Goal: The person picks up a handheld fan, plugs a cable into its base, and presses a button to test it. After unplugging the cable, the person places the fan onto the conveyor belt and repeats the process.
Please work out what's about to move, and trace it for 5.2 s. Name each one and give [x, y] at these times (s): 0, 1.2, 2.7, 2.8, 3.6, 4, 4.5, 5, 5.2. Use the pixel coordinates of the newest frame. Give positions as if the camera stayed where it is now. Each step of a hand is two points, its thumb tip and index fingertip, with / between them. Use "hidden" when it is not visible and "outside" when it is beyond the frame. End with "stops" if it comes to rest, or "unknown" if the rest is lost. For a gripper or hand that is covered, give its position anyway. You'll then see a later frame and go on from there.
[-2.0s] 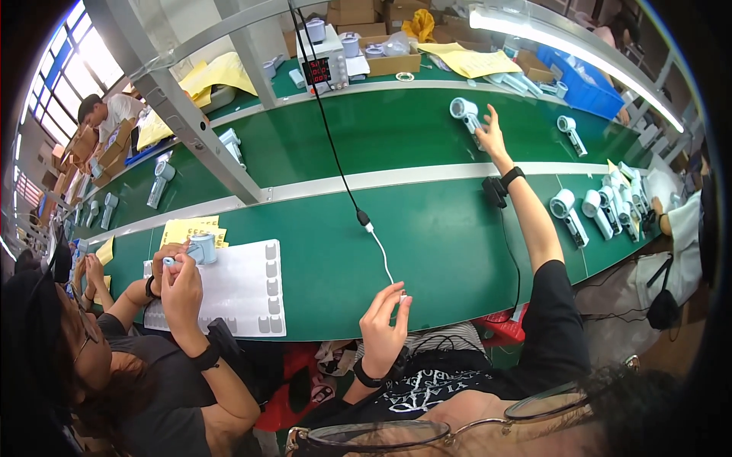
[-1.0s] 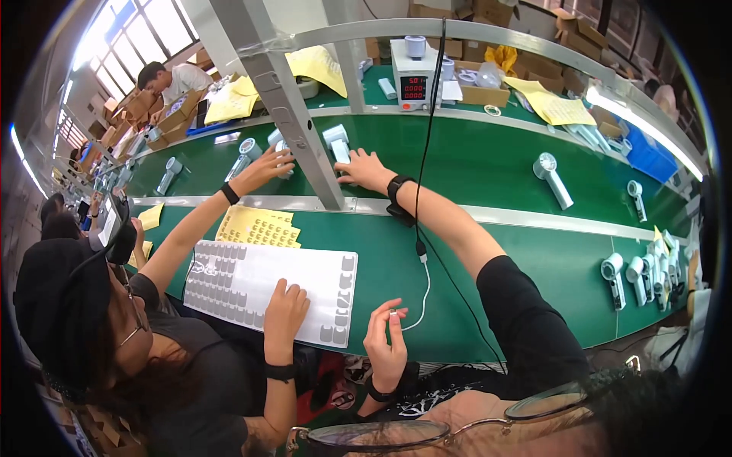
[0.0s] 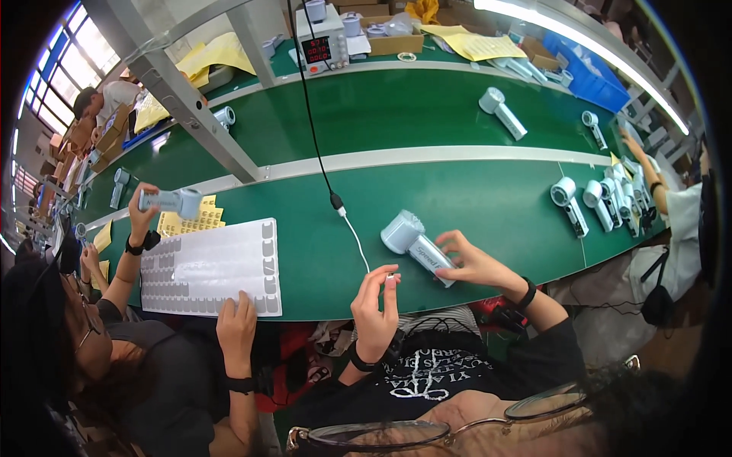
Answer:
white charging cable: [359, 246] [413, 244] [396, 245] [396, 246] [384, 238] [385, 219] [383, 228] stops
light blue handheld fan: [416, 246] [455, 209] [464, 226] [464, 227] [445, 188] [429, 37] [437, 76] [453, 73] [453, 73]
light blue handheld fan: [224, 118] [224, 118] [224, 118] [224, 118] [224, 118] [224, 118] [224, 118] [224, 118] [336, 89]
left hand: [390, 277]/[394, 276] [453, 282]/[455, 279] [436, 290]/[440, 295] [435, 290]/[439, 294] [432, 272]/[430, 269] [424, 248]/[423, 246] [367, 240]/[366, 240] [357, 240]/[355, 241] [358, 239]/[356, 240]
right hand: [439, 267]/[438, 242] [457, 229]/[433, 218] [440, 258]/[437, 206] [440, 258]/[437, 206] [437, 212]/[432, 183] [448, 161]/[437, 137] [449, 118]/[455, 81] [349, 117]/[367, 105] [353, 123]/[363, 104]

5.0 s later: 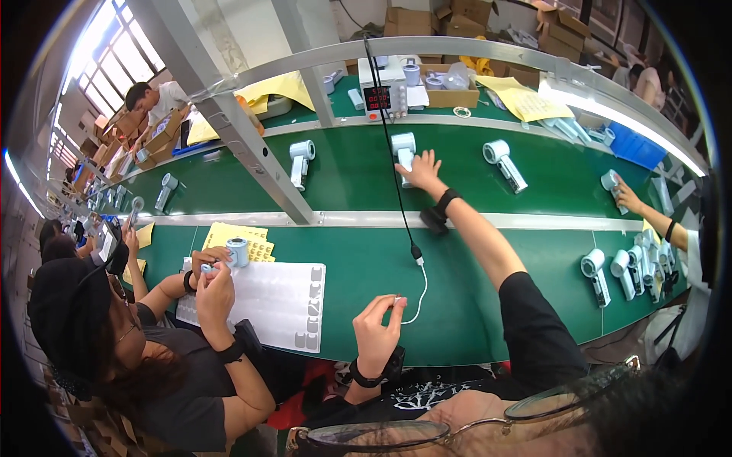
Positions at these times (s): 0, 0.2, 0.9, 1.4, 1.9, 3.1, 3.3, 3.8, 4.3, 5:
white charging cable: [424, 292] [424, 292] [428, 277] [427, 274] [424, 271] [426, 276] [427, 277] [428, 279] [425, 274] [425, 274]
light blue handheld fan: [404, 157] [399, 157] [475, 218] [486, 215] [472, 216] [461, 222] [461, 224] [469, 226] [505, 145] [557, 176]
light blue handheld fan: [301, 162] [301, 162] [301, 162] [301, 162] [301, 162] [301, 162] [301, 162] [301, 162] [301, 162] [429, 156]
left hand: [400, 299]/[398, 299] [401, 299]/[399, 299] [458, 290]/[459, 287] [450, 284]/[452, 288] [444, 284]/[446, 287] [450, 289]/[457, 293] [451, 290]/[455, 295] [451, 294]/[451, 298] [434, 294]/[435, 297] [425, 290]/[426, 295]
right hand: [402, 167]/[419, 157] [406, 177]/[417, 158] [471, 237]/[450, 224] [447, 248]/[449, 224] [440, 255]/[443, 227] [452, 255]/[448, 226] [455, 250]/[449, 226] [461, 242]/[453, 226] [508, 159]/[516, 148] [430, 169]/[443, 156]

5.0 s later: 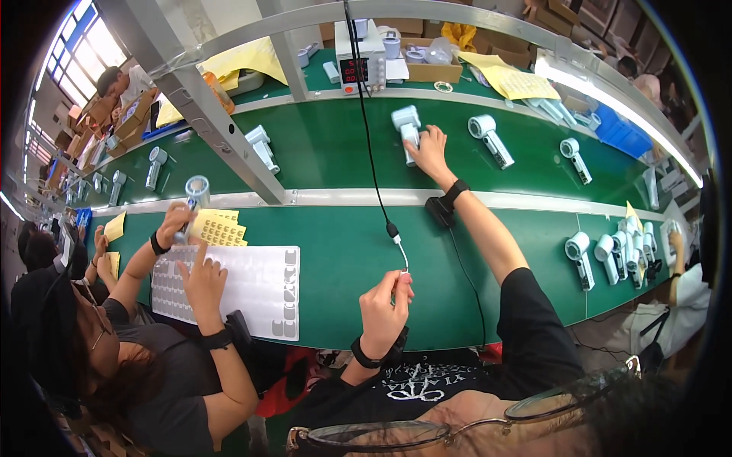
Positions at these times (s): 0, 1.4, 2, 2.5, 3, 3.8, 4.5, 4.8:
white charging cable: [405, 257] [405, 274] [406, 272] [407, 272] [407, 274] [402, 267] [401, 265] [406, 272]
light blue handheld fan: [408, 133] [475, 245] [489, 244] [495, 247] [480, 243] [553, 167] stops
light blue handheld fan: [262, 149] [262, 149] [262, 149] [262, 149] [262, 149] [262, 149] [433, 184] [465, 229]
left hand: [405, 275]/[406, 279] [438, 288]/[440, 291] [442, 296]/[443, 300] [443, 296]/[444, 301] [448, 295]/[446, 303] [411, 287]/[412, 294] [418, 286]/[419, 292] [449, 288]/[449, 287]
right hand: [408, 146]/[421, 132] [435, 261]/[446, 223] [439, 269]/[454, 229] [439, 269]/[456, 229] [462, 250]/[452, 231] [406, 143]/[421, 121] [436, 206]/[429, 179] [464, 231]/[445, 211]

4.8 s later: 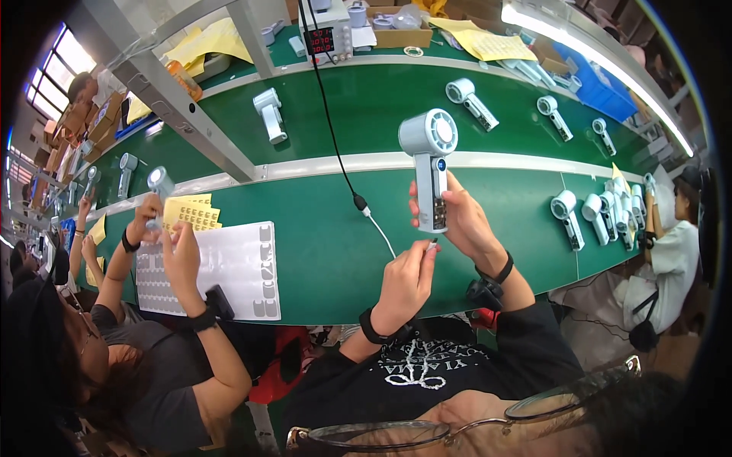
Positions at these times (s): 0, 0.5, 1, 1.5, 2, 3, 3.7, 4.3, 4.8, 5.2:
light blue handheld fan: [430, 167] [453, 188] [468, 188] [464, 191] [455, 191] [444, 91] [545, 112] stops
light blue handheld fan: [270, 114] [270, 114] [270, 114] [270, 114] [270, 114] [270, 114] [368, 103] [446, 192] stops
left hand: [431, 251]/[431, 250] [424, 247]/[425, 247] [420, 252]/[418, 261] [424, 262]/[422, 267] [428, 263]/[429, 267] [397, 252]/[400, 258] [389, 247]/[393, 253] [429, 255]/[429, 258] [427, 257]/[425, 259] [425, 257]/[424, 261]
right hand: [442, 189]/[420, 169] [430, 205]/[421, 183] [415, 226]/[431, 184] [419, 236]/[441, 188] [418, 233]/[444, 184] [446, 111]/[454, 92] [387, 132]/[392, 103] [445, 205]/[418, 184] [441, 209]/[415, 191] [435, 215]/[416, 194]

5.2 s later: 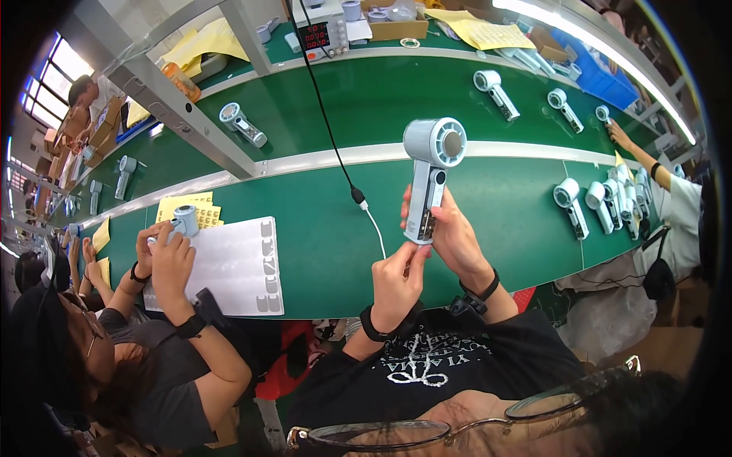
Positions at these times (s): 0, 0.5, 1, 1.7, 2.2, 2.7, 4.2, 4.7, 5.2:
light blue handheld fan: [429, 177] [422, 175] [436, 167] [434, 191] [417, 199] [484, 99] [523, 95] stops
light blue handheld fan: [242, 123] [242, 123] [242, 123] [242, 123] [242, 123] [242, 123] [426, 171] [431, 175] [423, 176]
left hand: [424, 248]/[423, 252] [420, 249]/[420, 252] [419, 251]/[419, 251] [413, 256]/[412, 251] [410, 258]/[409, 251] [403, 266]/[403, 263] [427, 245]/[428, 240] [418, 251]/[420, 251] [412, 258]/[416, 259]
right hand: [432, 205]/[413, 184] [412, 218]/[409, 190] [411, 222]/[421, 177] [407, 225]/[421, 179] [418, 211]/[422, 179] [463, 117]/[468, 103] [440, 192]/[415, 173] [432, 204]/[414, 183] [421, 215]/[413, 185]

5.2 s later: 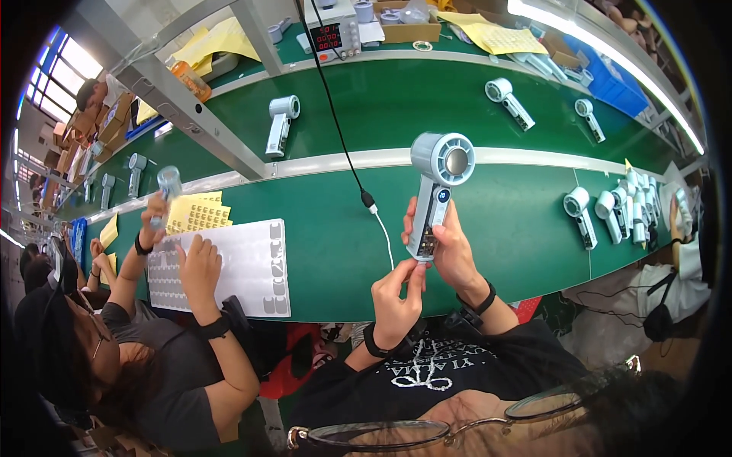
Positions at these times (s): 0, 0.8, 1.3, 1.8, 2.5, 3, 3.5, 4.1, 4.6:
light blue handheld fan: [436, 192] [437, 192] [439, 199] [439, 200] [464, 86] [466, 101] stops
light blue handheld fan: [281, 123] [281, 123] [281, 123] [281, 123] [281, 123] [352, 109] [350, 132] [426, 198] [444, 194]
left hand: [421, 266]/[425, 267] [416, 265]/[421, 262] [421, 269]/[420, 262] [426, 271]/[424, 261] [406, 262]/[403, 255] [398, 256]/[399, 251] [402, 256]/[407, 252] [433, 253]/[433, 246] [430, 256]/[430, 252]
right hand: [431, 223]/[424, 193] [413, 237]/[426, 195] [416, 243]/[429, 197] [420, 232]/[430, 192] [467, 102]/[480, 86] [360, 126]/[376, 111] [410, 156]/[405, 127] [451, 201]/[426, 181] [447, 211]/[431, 184]

